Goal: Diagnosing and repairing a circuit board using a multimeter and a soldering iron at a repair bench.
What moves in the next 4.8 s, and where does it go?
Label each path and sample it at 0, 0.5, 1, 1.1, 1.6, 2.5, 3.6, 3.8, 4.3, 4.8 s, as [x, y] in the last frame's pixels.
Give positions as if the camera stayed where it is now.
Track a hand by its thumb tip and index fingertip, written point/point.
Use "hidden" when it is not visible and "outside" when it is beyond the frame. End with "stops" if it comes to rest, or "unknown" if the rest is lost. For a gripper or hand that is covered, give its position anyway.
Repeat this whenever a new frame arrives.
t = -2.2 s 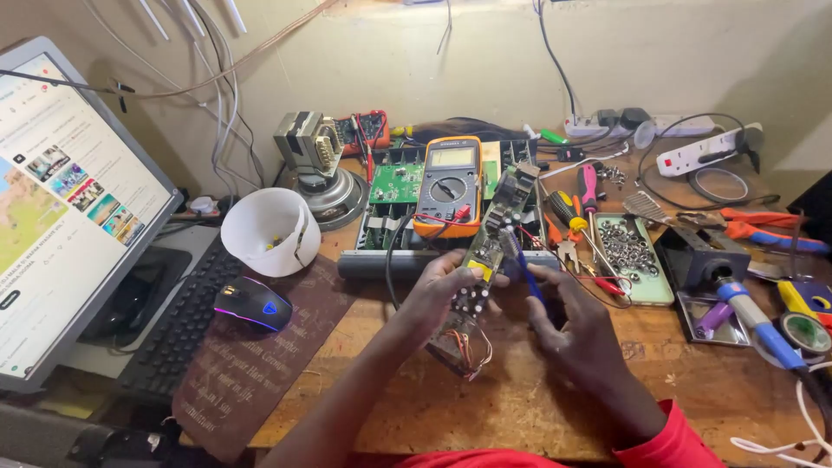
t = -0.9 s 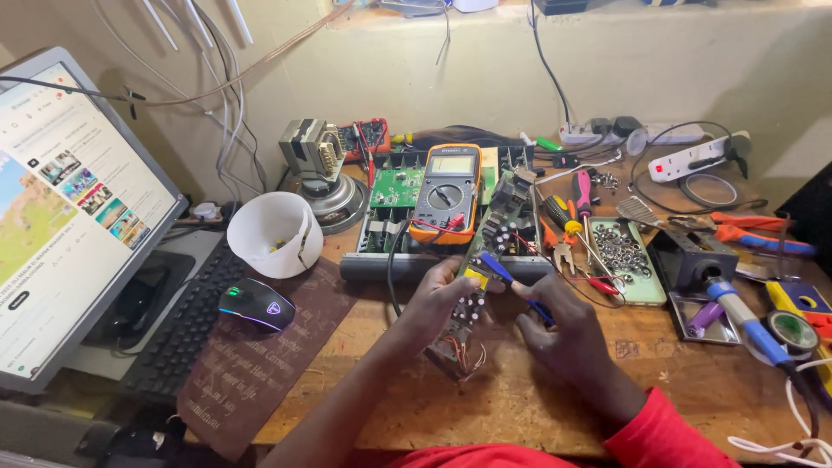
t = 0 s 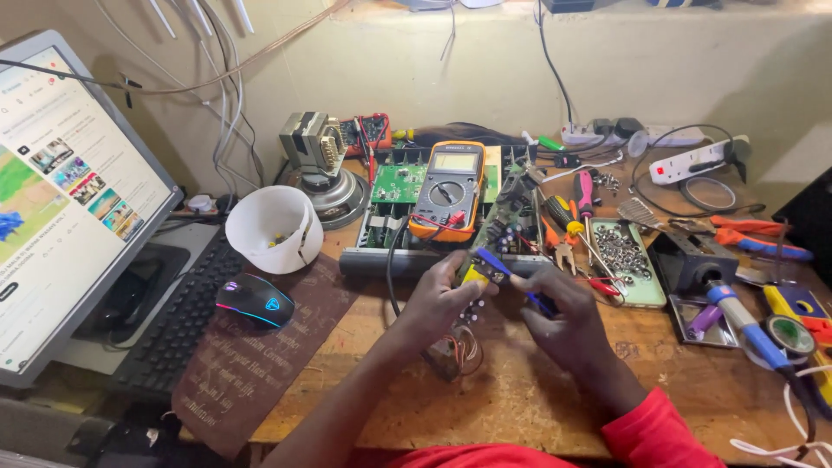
long green circuit board: [487, 247] [479, 246] [486, 250] [487, 252] [484, 249] [499, 251] [508, 262] [497, 248] stops
blue cleaning brush: [512, 278] [526, 284] [514, 318] [509, 316] [507, 322] [508, 339] [496, 355] [527, 331] [503, 328] [527, 296]
left hand: [483, 282]/[487, 271] [474, 279]/[482, 267] [469, 266]/[492, 264] [469, 268]/[484, 264] [468, 264]/[488, 262] [484, 264]/[506, 253] [486, 278]/[512, 269] [475, 265]/[500, 255] [477, 266]/[497, 257] [482, 270]/[502, 254]
right hand: [516, 300]/[510, 283] [545, 311]/[538, 302] [535, 338]/[519, 328] [539, 336]/[520, 326] [533, 339]/[525, 336] [533, 361]/[521, 355] [532, 367]/[516, 365] [555, 341]/[544, 340] [532, 341]/[513, 341] [542, 312]/[536, 313]

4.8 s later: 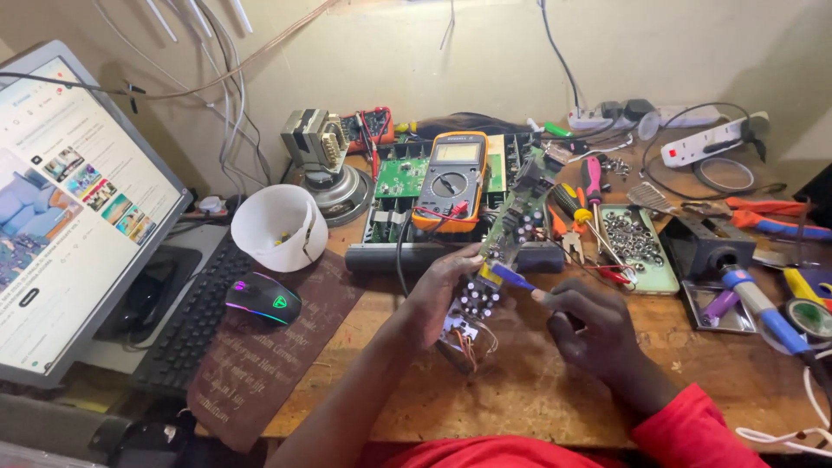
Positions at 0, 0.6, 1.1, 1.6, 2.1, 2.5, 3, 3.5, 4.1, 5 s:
long green circuit board: [502, 244] [496, 245] [491, 243] [496, 241] [494, 242] [504, 243] [503, 245] [503, 242] [484, 250] [486, 244]
blue cleaning brush: [532, 289] [551, 247] [531, 255] [552, 216] [545, 222] [555, 220] [556, 221] [540, 223] [572, 249] [537, 260]
left hand: [485, 264]/[505, 246] [493, 260]/[502, 252] [490, 258]/[498, 242] [493, 271]/[498, 238] [490, 267]/[497, 232] [500, 277]/[507, 240] [494, 277]/[503, 241] [499, 281]/[508, 240] [470, 271]/[488, 257] [473, 264]/[485, 240]
right hand: [548, 304]/[541, 306] [555, 279]/[557, 253] [541, 285]/[535, 266] [517, 222]/[518, 246] [524, 234]/[516, 252] [537, 241]/[524, 252] [535, 254]/[522, 258] [525, 236]/[516, 249] [584, 269]/[587, 275] [554, 272]/[548, 277]

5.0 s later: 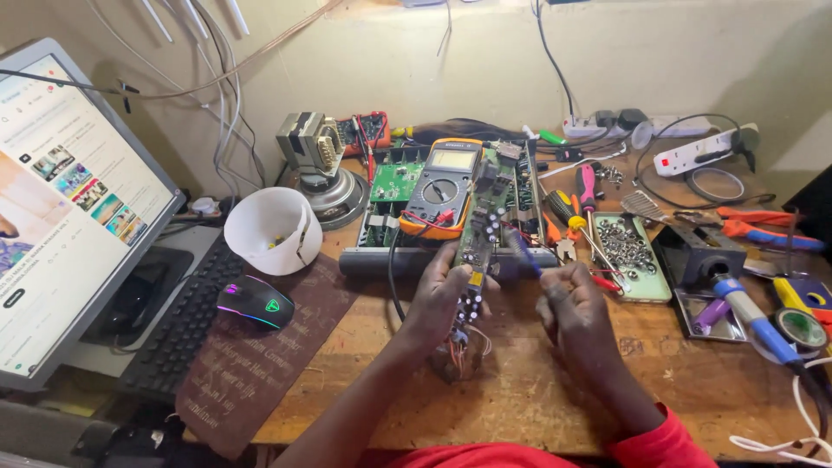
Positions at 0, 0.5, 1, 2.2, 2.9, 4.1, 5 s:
blue cleaning brush: [532, 264] [542, 224] [521, 225] [544, 204] [558, 189] [566, 180] [557, 207]
left hand: [468, 267]/[480, 244] [474, 275]/[482, 246] [471, 279]/[482, 249] [473, 277]/[483, 239] [472, 270]/[482, 241] [488, 282]/[492, 227] [480, 276]/[482, 231]
right hand: [549, 276]/[542, 280] [551, 240]/[549, 234] [529, 240]/[524, 237] [558, 211]/[552, 208] [574, 197]/[569, 204] [577, 193]/[577, 183] [572, 221]/[566, 212]

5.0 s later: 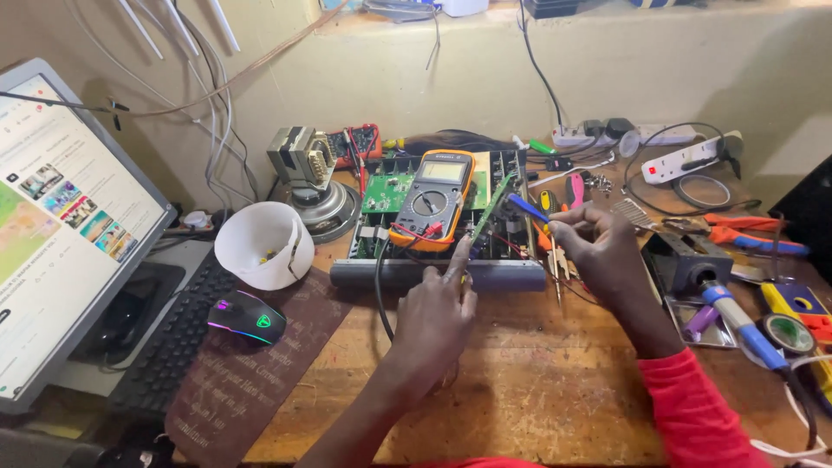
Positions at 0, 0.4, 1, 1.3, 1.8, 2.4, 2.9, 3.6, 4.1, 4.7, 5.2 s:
long green circuit board: [471, 243] [472, 239] [471, 245] [473, 247] [469, 249] [471, 263] [470, 264] [482, 267] [481, 270] [466, 285] [473, 279]
blue cleaning brush: [542, 217] [508, 251] [551, 217] [542, 226] [514, 253] [493, 288] [545, 197] [570, 222] [612, 208] [594, 222] [594, 222]
left hand: [467, 288]/[468, 243] [468, 288]/[468, 240] [466, 293]/[467, 243] [470, 305]/[471, 247] [464, 302]/[469, 242] [458, 322]/[450, 257] [454, 318]/[442, 259] [476, 311]/[469, 266] [462, 322]/[450, 263] [412, 300]/[424, 255] [403, 305]/[408, 264]
right hand: [557, 231]/[551, 222] [520, 261]/[514, 253] [565, 228]/[561, 221] [559, 233]/[552, 231] [528, 262]/[526, 253] [508, 302]/[507, 299] [549, 218]/[551, 219] [579, 234]/[579, 230] [616, 229]/[622, 183] [514, 256]/[509, 218] [525, 258]/[543, 226]

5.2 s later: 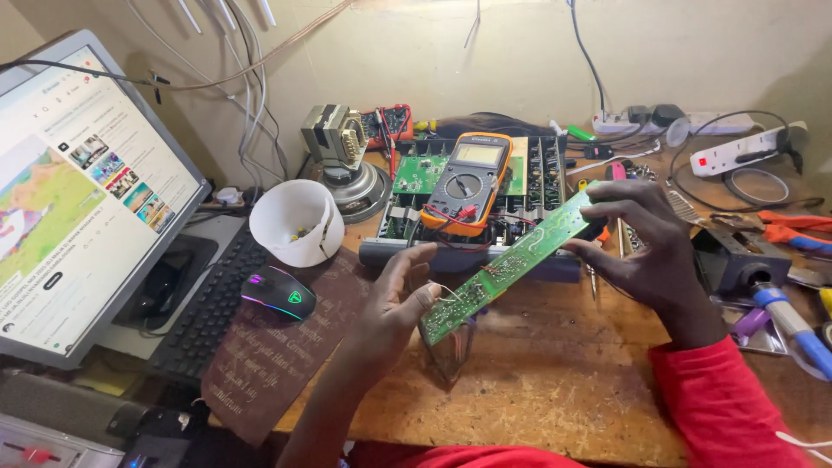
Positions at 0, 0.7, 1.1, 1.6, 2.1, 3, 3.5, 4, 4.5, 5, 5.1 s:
long green circuit board: [507, 268] [513, 263] [521, 264] [521, 265] [517, 267] [511, 263] [508, 264] [508, 265] [512, 259] [511, 253] [511, 250]
red alligator clip test lead: [632, 287] [632, 287] [632, 287] [632, 290] [656, 249] [475, 283] [477, 288] [474, 285] [507, 291] [512, 282] [509, 275]
left hand: [435, 291]/[440, 250] [451, 290]/[459, 274] [455, 294]/[465, 283] [452, 297]/[461, 284] [453, 296]/[462, 284] [454, 294]/[459, 280] [457, 297]/[465, 280] [456, 295]/[467, 277] [452, 285]/[461, 272] [454, 279]/[463, 274] [453, 277]/[462, 273]
right hand: [564, 249]/[585, 217] [570, 224]/[598, 173] [643, 217]/[639, 204] [611, 277]/[632, 281] [666, 231]/[652, 234] [484, 295]/[467, 272] [484, 287]/[476, 274] [479, 287]/[469, 270] [633, 218]/[625, 213] [608, 277]/[608, 252] [616, 277]/[612, 249]

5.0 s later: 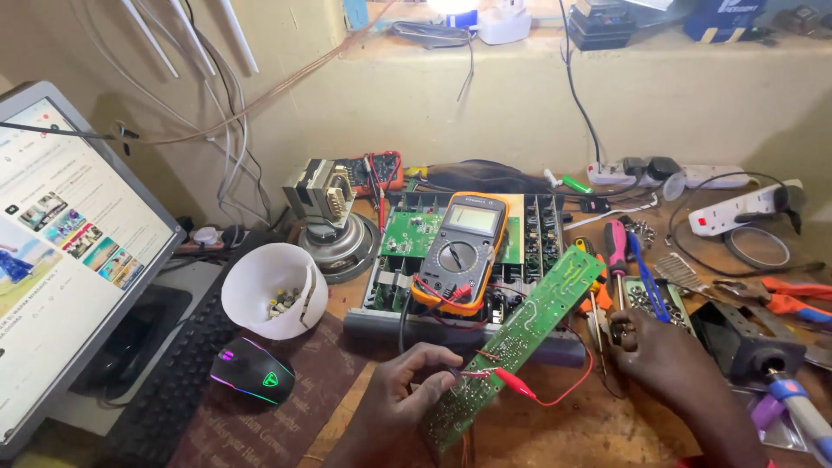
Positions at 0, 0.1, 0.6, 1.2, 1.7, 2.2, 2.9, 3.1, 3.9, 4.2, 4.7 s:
long green circuit board: [512, 347] [512, 342] [512, 341] [512, 334] [511, 334] [512, 335] [516, 331] [518, 331] [521, 325] [525, 326] [530, 327]
red alligator clip test lead: [515, 382] [511, 373] [507, 367] [480, 364] [485, 360] [473, 361] [482, 363] [481, 362] hidden hidden hidden
black alligator clip test lead: [619, 333] [617, 330] hidden hidden hidden hidden [473, 368] [473, 368] [472, 365] [491, 374] [490, 374]
right hand: [614, 355]/[611, 323] [621, 355]/[615, 320] [598, 340]/[560, 330] [481, 383]/[468, 365] [476, 391]/[471, 375] [475, 396]/[456, 366] [491, 382]/[506, 387] [475, 382]/[500, 386] [475, 375]/[486, 377] [480, 380]/[498, 378] [480, 377]/[504, 376]

